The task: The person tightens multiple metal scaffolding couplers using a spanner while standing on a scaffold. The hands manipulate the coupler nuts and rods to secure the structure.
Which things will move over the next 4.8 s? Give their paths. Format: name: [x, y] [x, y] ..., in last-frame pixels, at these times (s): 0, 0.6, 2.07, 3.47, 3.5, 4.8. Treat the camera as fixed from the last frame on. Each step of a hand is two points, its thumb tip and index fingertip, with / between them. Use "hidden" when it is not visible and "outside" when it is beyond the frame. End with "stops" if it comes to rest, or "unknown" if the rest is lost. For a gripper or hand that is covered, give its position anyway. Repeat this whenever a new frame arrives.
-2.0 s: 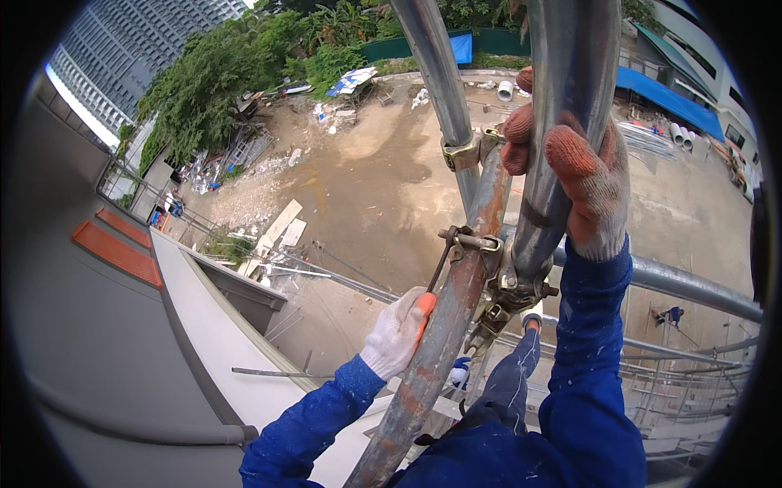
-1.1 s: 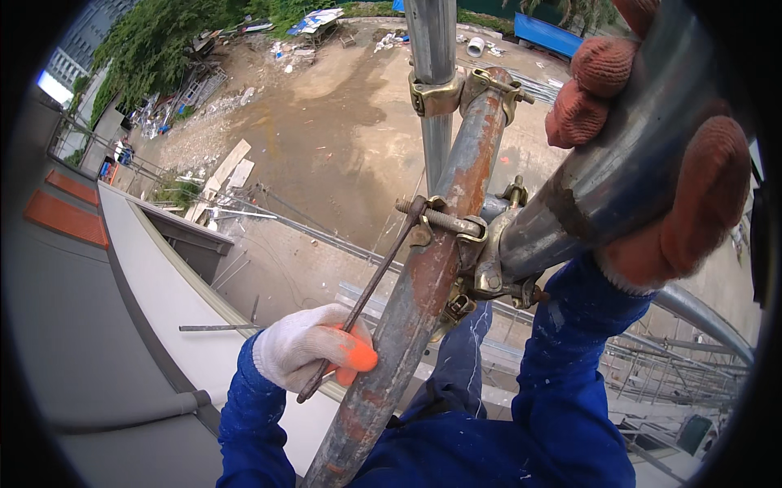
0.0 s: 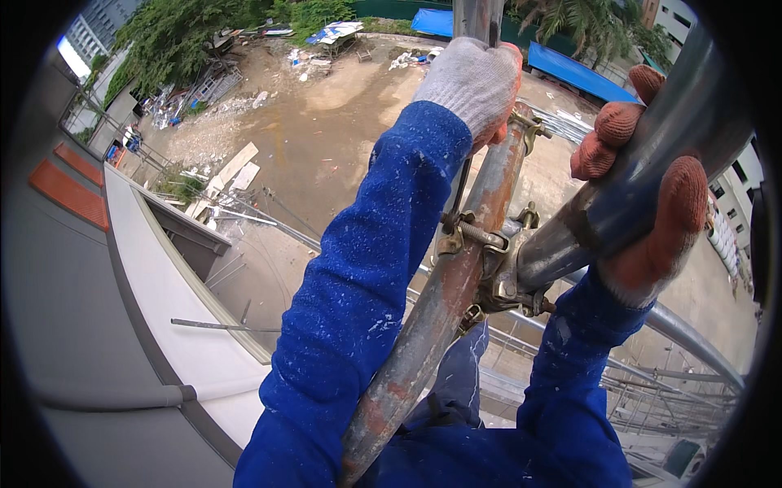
metal combination spanner: [468, 152] [457, 146] [382, 289] [361, 280] [363, 286] [474, 143]
left hand: [509, 66]/[509, 84] [512, 59]/[509, 99] [288, 368]/[362, 346] [250, 380]/[354, 337] [258, 388]/[357, 341] [523, 66]/[524, 98]
right hand: [682, 171]/[629, 88] [686, 176]/[617, 82] [692, 188]/[627, 78] [700, 200]/[642, 92] [700, 200]/[641, 91] [689, 189]/[637, 88]

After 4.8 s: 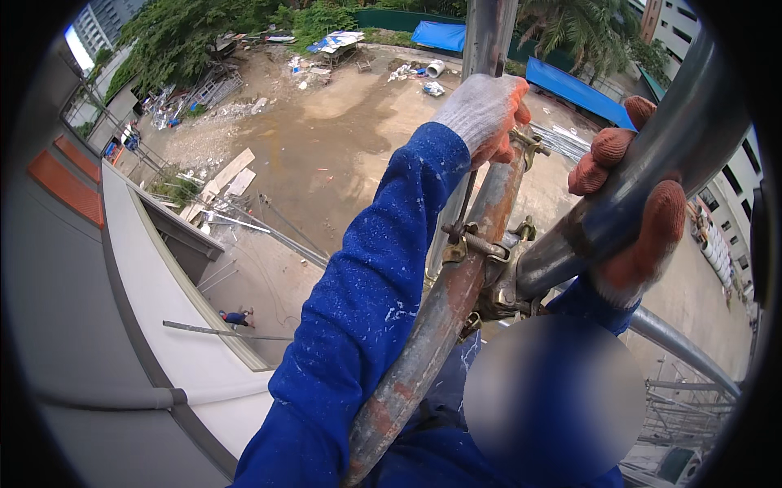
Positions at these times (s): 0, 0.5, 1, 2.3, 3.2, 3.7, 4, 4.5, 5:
metal combination spanner: [478, 159] [477, 158] [381, 142] [381, 316] [405, 301] [406, 298] [388, 276] [352, 371] [364, 389]
left hand: [526, 88]/[525, 117] [522, 109]/[512, 135] [406, 82]/[439, 109] [343, 366]/[413, 318] [401, 338]/[410, 323] [396, 333]/[408, 309] [347, 292]/[376, 284] [370, 388]/[356, 367] [395, 427]/[380, 374]
right hand: [672, 201]/[630, 111] [671, 202]/[624, 108] [670, 198]/[623, 110] [673, 201]/[624, 107] [670, 201]/[620, 106] [660, 194]/[613, 105] [643, 182]/[617, 112] [628, 201]/[627, 157] [487, 328]/[490, 284]

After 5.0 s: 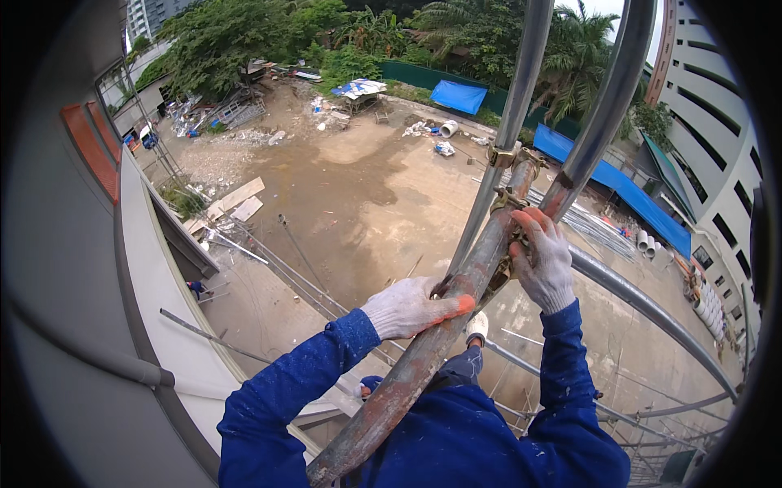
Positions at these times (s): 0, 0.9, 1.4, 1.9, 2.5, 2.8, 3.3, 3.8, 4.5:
metal combination spanner: [440, 290] [433, 295] [400, 328] [444, 290] [425, 277] [447, 290] [571, 288] [546, 291] [543, 294]
left hand: [471, 304]/[445, 291] [464, 317]/[445, 322] [478, 293]/[476, 300] [469, 305]/[450, 312] [428, 289]/[417, 284] [421, 311]/[410, 299] [462, 307]/[448, 261] [467, 308]/[465, 291] [473, 304]/[470, 292]
right hand: [519, 250]/[521, 214] [561, 178]/[564, 163] unknown

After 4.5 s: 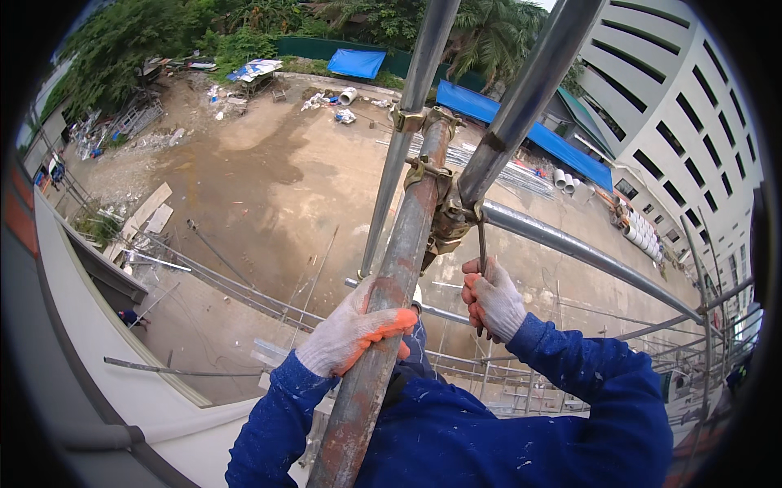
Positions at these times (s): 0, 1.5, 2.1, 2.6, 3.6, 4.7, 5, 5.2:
metal combination spanner: [483, 266] [534, 234] [510, 261] [518, 244] [482, 265] [485, 267] [506, 259] [517, 250]
left hand: [409, 308]/[401, 286] [405, 316]/[393, 291] [400, 319]/[386, 290] [398, 319]/[386, 293] [400, 314]/[392, 287] stops
right hand: [473, 280]/[469, 274] [535, 225]/[518, 247] [508, 259]/[490, 270] [515, 236]/[494, 253] [475, 278]/[465, 272] [476, 279]/[466, 273] [503, 267]/[485, 273] [498, 259]/[484, 266]

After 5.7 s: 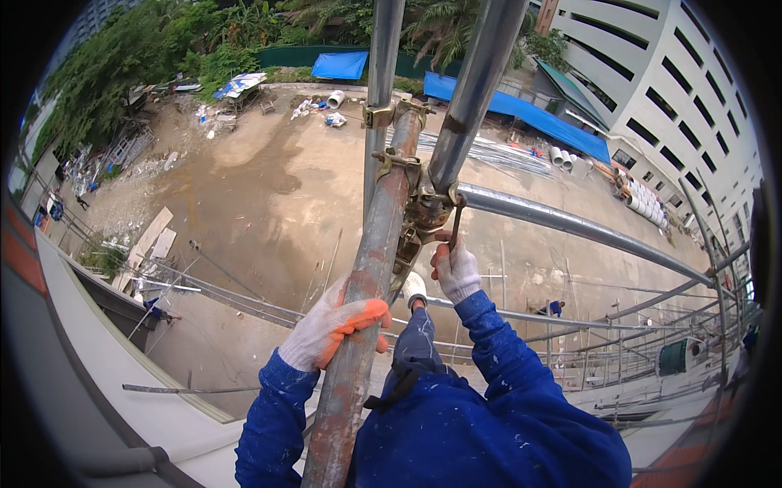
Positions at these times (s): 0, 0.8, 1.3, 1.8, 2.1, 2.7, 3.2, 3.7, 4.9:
metal combination spanner: [453, 238] [477, 247] [461, 242] [490, 233] [452, 230] [483, 228] [486, 225] [499, 217] [512, 231]
left hand: [379, 300]/[376, 279] [379, 302]/[376, 281] [374, 303]/[371, 284] [377, 303]/[375, 284] [380, 303]/[378, 281] [401, 294]/[396, 268] [399, 291]/[395, 264] [399, 292]/[395, 270] [395, 303]/[396, 273]
right hand: [440, 250]/[440, 239] [463, 261]/[458, 265] [453, 257]/[447, 251] [478, 245]/[466, 256] [441, 238]/[444, 228] [472, 231]/[467, 220] [480, 227]/[475, 213] [496, 222]/[490, 222] [510, 234]/[500, 234]

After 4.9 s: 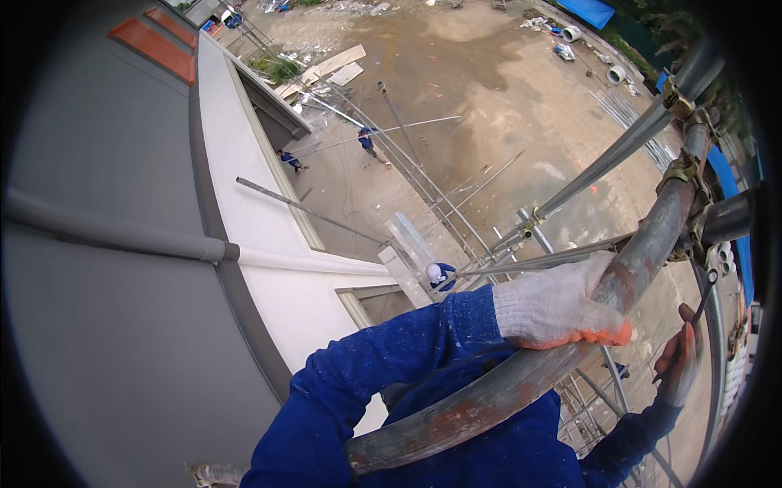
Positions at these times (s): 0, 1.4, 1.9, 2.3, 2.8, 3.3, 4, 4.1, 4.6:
metal combination spanner: [694, 320] [697, 319] [722, 308] [664, 293] [677, 312] [707, 312] [684, 299] [690, 312] [715, 318]
left hand: [628, 335]/[624, 283] [613, 313]/[612, 273] [610, 313]/[608, 280] [613, 317]/[612, 274] [610, 310]/[604, 268] [613, 311]/[610, 264] [626, 321]/[625, 280] [626, 320]/[626, 283] [619, 319]/[618, 270]
right hand: [693, 323]/[685, 310] [694, 327]/[689, 315] [727, 305]/[706, 307] [659, 287]/[673, 270] [671, 311]/[670, 295] [704, 316]/[693, 307] [682, 298]/[680, 283] [689, 310]/[683, 297] [710, 324]/[707, 314]

